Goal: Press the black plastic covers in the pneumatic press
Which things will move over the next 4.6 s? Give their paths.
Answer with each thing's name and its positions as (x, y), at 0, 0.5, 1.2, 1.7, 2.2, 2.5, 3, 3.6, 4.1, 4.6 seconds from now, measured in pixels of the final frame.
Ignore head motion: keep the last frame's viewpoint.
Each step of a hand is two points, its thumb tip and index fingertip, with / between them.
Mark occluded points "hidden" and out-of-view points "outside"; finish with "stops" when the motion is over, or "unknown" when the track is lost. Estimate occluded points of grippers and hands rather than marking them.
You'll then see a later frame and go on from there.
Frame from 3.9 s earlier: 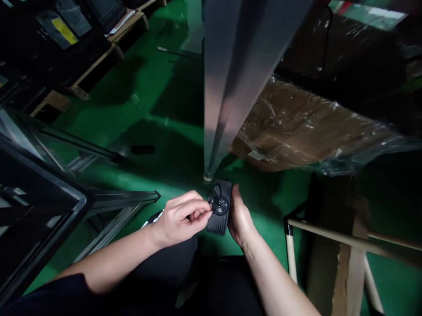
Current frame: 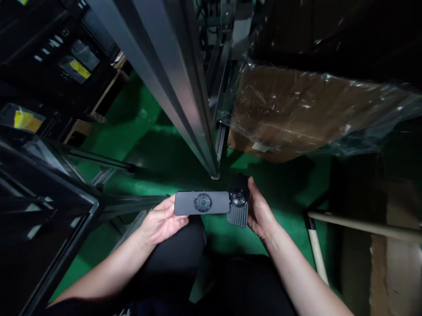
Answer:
ribbed black plastic housing: (239, 201) (252, 214) (239, 200) (234, 200) (229, 200) (227, 200) (225, 201) (227, 191) (231, 199) (237, 205)
smooth black plastic cover: (202, 203) (219, 213) (203, 193) (206, 196) (216, 198) (217, 195) (219, 196) (220, 190) (223, 196) (230, 198)
left hand: (178, 204)/(184, 202) (190, 189)/(212, 212) (199, 197)/(211, 181) (207, 205)/(215, 185) (214, 211)/(218, 188) (217, 210)/(221, 187) (217, 205)/(220, 184) (222, 206)/(223, 183) (218, 209)/(213, 176) (232, 205)/(228, 196)
right hand: (247, 177)/(231, 186) (247, 206)/(239, 194) (256, 178)/(232, 187) unknown

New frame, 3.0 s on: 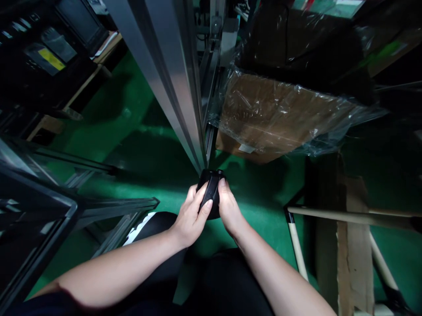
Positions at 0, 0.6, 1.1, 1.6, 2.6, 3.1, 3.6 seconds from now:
ribbed black plastic housing: (215, 197) (217, 187) (221, 193) (227, 200) (240, 210) (264, 258) hidden
smooth black plastic cover: (209, 192) (210, 186) (213, 192) (222, 193) (238, 207) (258, 253) hidden
left hand: (208, 201)/(211, 181) (212, 202)/(213, 181) (209, 204)/(203, 174) (222, 201)/(218, 192) (236, 217)/(235, 214) (264, 253)/(258, 257) unknown
right hand: (222, 175)/(208, 178) (203, 187)/(211, 182) (209, 193)/(213, 181) (226, 182)/(230, 179) (261, 198)/(244, 200) (309, 233)/(266, 219) unknown

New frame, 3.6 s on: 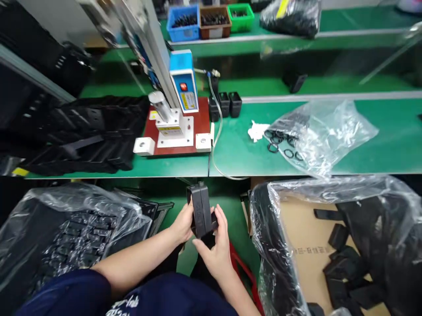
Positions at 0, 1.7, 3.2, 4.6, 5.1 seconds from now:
ribbed black plastic housing: (204, 213) (107, 205) (78, 263) (182, 243) (198, 236)
smooth black plastic cover: (198, 211) (102, 204) (62, 258) (172, 230) (189, 227)
left hand: (202, 197)/(205, 205) (126, 190)/(126, 193) (59, 232)/(112, 230) (163, 315)/(149, 217) outside/(173, 235)
right hand: (196, 238)/(217, 211) (79, 213)/(106, 202) (139, 302)/(96, 282) (211, 219)/(190, 205) (226, 204)/(198, 200)

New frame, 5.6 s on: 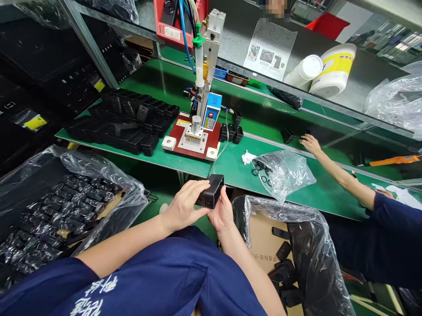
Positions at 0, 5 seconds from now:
left hand: (209, 205)/(213, 187) (121, 127)/(112, 120)

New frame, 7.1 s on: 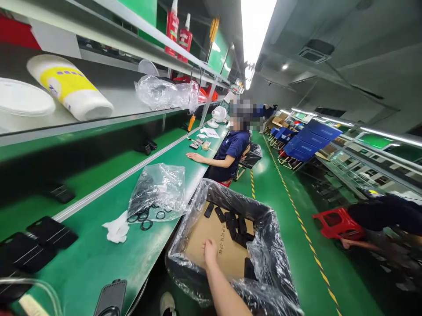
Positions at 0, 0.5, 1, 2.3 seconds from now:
smooth black plastic cover: (209, 210) (209, 210) (211, 223) (112, 252)

